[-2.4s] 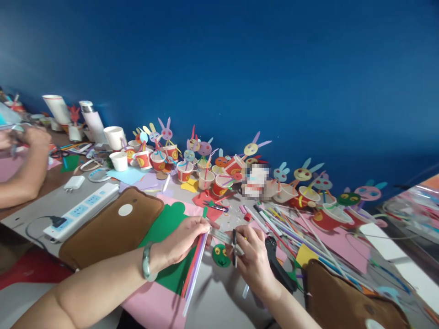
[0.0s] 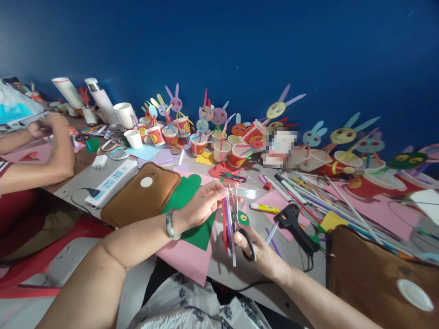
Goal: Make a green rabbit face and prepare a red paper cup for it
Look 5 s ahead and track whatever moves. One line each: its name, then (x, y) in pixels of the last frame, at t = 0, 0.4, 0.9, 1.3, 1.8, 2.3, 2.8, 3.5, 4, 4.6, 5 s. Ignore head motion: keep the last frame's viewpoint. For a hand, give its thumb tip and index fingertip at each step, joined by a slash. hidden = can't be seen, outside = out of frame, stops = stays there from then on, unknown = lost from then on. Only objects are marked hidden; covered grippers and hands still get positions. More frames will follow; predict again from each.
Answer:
black-handled scissors: (238, 226) (238, 224) (239, 228) (242, 227) (241, 228) (243, 226) (264, 216) (269, 215) (267, 213) (277, 207) (282, 204)
bunch of red, purple and white straws: (230, 226) (230, 226) (231, 227) (234, 227) (234, 230) (236, 230) (233, 236) (235, 255) (228, 249) stops
clear plastic wrapper: (244, 193) (244, 192) (245, 194) (245, 194) (244, 194) (244, 193) (243, 198) (250, 211) (246, 212) stops
left hand: (231, 188)/(224, 196) (231, 188)/(227, 195) (232, 189)/(228, 196) (232, 191)/(230, 197) (232, 192)/(230, 197) (229, 192)/(227, 198) (235, 197)/(232, 206) (246, 226)/(238, 231) (244, 235)/(240, 235) (245, 242)/(242, 241) (245, 240)/(242, 240)
right hand: (234, 231)/(233, 245) (235, 228)/(234, 248) (236, 231)/(231, 243) (240, 230)/(235, 247) (239, 233)/(234, 247) (243, 232)/(237, 254) (263, 227)/(255, 239) (251, 211)/(253, 209) (246, 213)/(249, 212) (250, 211)/(256, 217) (255, 211)/(260, 220)

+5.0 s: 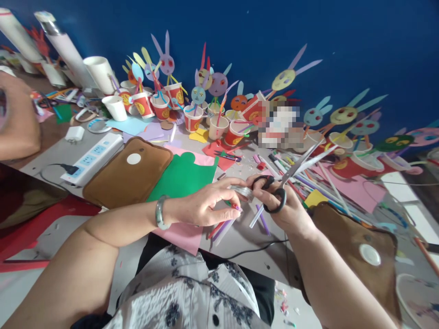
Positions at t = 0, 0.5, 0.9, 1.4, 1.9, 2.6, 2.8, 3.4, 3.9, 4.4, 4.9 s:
black-handled scissors: (281, 182) (276, 183) (291, 180) (290, 181) (282, 197) (288, 197) (289, 196) (287, 196) (267, 194) (282, 181) (270, 184)
clear plastic wrapper: (243, 192) (243, 192) (246, 184) (245, 187) (244, 186) (247, 195) (245, 194) (244, 196) (251, 186) (250, 192) (247, 188)
left hand: (241, 217)/(238, 217) (243, 222)/(239, 219) (242, 217)/(238, 215) (243, 219)/(237, 217) (241, 217)/(237, 215) (241, 212)/(236, 213) (241, 204)/(232, 206) (241, 207)/(234, 211) (240, 207)/(233, 210) (237, 205)/(228, 206) (236, 204)/(229, 205)
right hand: (253, 189)/(256, 197) (246, 192)/(255, 193) (255, 182)/(255, 176) (257, 183)/(252, 183) (249, 190)/(253, 183) (252, 197)/(251, 190) (253, 197)/(253, 193) (250, 195)/(252, 199) (247, 191)/(251, 194) stops

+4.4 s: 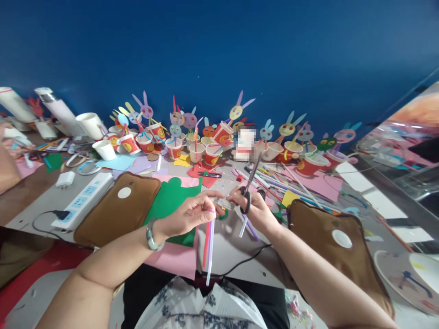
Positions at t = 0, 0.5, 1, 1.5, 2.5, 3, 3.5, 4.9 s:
black-handled scissors: (248, 189) (241, 193) (278, 163) (261, 183) (223, 205) (224, 204) (223, 204) hidden
bunch of red, purple and white straws: (209, 245) (209, 244) (211, 219) (202, 212) (210, 205) (211, 204) (205, 192) (189, 178)
left hand: (216, 215)/(210, 219) (215, 215)/(211, 217) (209, 190)/(207, 195) (207, 189)/(203, 192) (215, 201)/(209, 202) (218, 207)/(210, 208) (218, 209)/(212, 209) (196, 193)/(193, 191)
right hand: (228, 194)/(231, 205) (222, 203)/(229, 205) (272, 171)/(278, 177) (242, 184)/(242, 186) (210, 215)/(219, 222) (210, 215)/(220, 222) (209, 217)/(215, 222) unknown

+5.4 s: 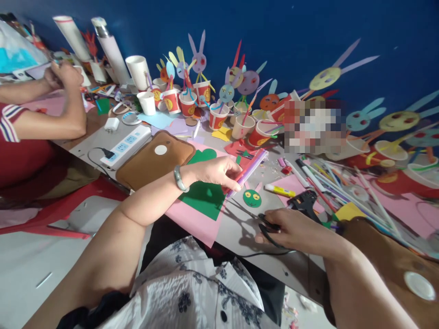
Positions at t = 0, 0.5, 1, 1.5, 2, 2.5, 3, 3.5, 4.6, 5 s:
black-handled scissors: (259, 220) (254, 225) (255, 226) (256, 227) (248, 217) (235, 220) (235, 224) stops
bunch of red, purple and white straws: (247, 173) (252, 184) (250, 184) (250, 183) (248, 169) (261, 156) (246, 162) (269, 175) (291, 187) (325, 204)
left hand: (242, 191)/(234, 188) (242, 204)/(230, 197) (242, 204)/(231, 197) (242, 203)/(230, 196) (247, 187)/(241, 186) (253, 172)/(245, 176) (231, 172)/(239, 153) (232, 167)/(240, 158) (256, 158)/(253, 157) (258, 145)/(260, 143)
right hand: (253, 233)/(278, 234) (253, 238)/(275, 239) (253, 237)/(278, 241) (253, 236)/(279, 244) (254, 224)/(264, 230) (247, 229)/(250, 221) (252, 229)/(253, 227) (248, 205)/(255, 206) (282, 180)/(279, 185) (283, 179)/(280, 182)

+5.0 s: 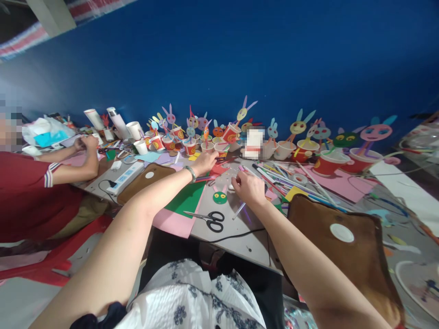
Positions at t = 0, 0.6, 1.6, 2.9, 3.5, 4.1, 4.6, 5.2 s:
dark purple pen: hidden hidden (224, 175) (256, 161) (224, 172) (221, 173) (232, 168) (233, 166)
green and black pen: hidden hidden (213, 173) (202, 174) hidden hidden hidden hidden
left hand: (216, 159)/(219, 158) (222, 190)/(216, 190) (210, 176)/(209, 174) (201, 187)/(201, 177) (231, 169)/(230, 168) (267, 166)/(266, 163) (242, 163)/(243, 164) (210, 191)/(207, 194)
right hand: (234, 178)/(236, 181) (219, 188)/(219, 188) (230, 179)/(228, 178) (251, 162)/(257, 159) (230, 185)/(234, 166) (235, 187)/(236, 170) (241, 181)/(246, 163) (239, 179)/(238, 164)

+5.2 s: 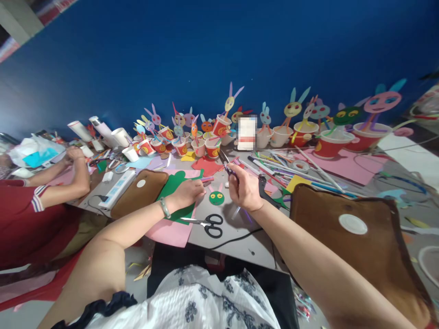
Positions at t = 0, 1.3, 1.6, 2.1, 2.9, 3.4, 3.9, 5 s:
bunch of red, purple and white straws: (205, 180) (204, 178) (197, 176) (196, 179) (196, 179) (196, 179) (196, 179) hidden
dark purple pen: (225, 164) (220, 167) (219, 167) (220, 168) (206, 180) (200, 202) hidden hidden
green and black pen: hidden (200, 179) (196, 177) (197, 176) hidden hidden (175, 180) hidden
left hand: (205, 193)/(203, 195) (191, 190)/(199, 193) (196, 189)/(196, 192) (190, 190)/(202, 192) (211, 188)/(215, 199) (200, 194)/(201, 210) (176, 183)/(172, 188) (201, 177)/(202, 180)
right hand: (231, 179)/(226, 163) (225, 181)/(217, 176) (225, 182)/(216, 177) (226, 182)/(216, 177) (216, 191)/(208, 186) (201, 210)/(196, 201) (231, 182)/(232, 185) (268, 167)/(271, 171)

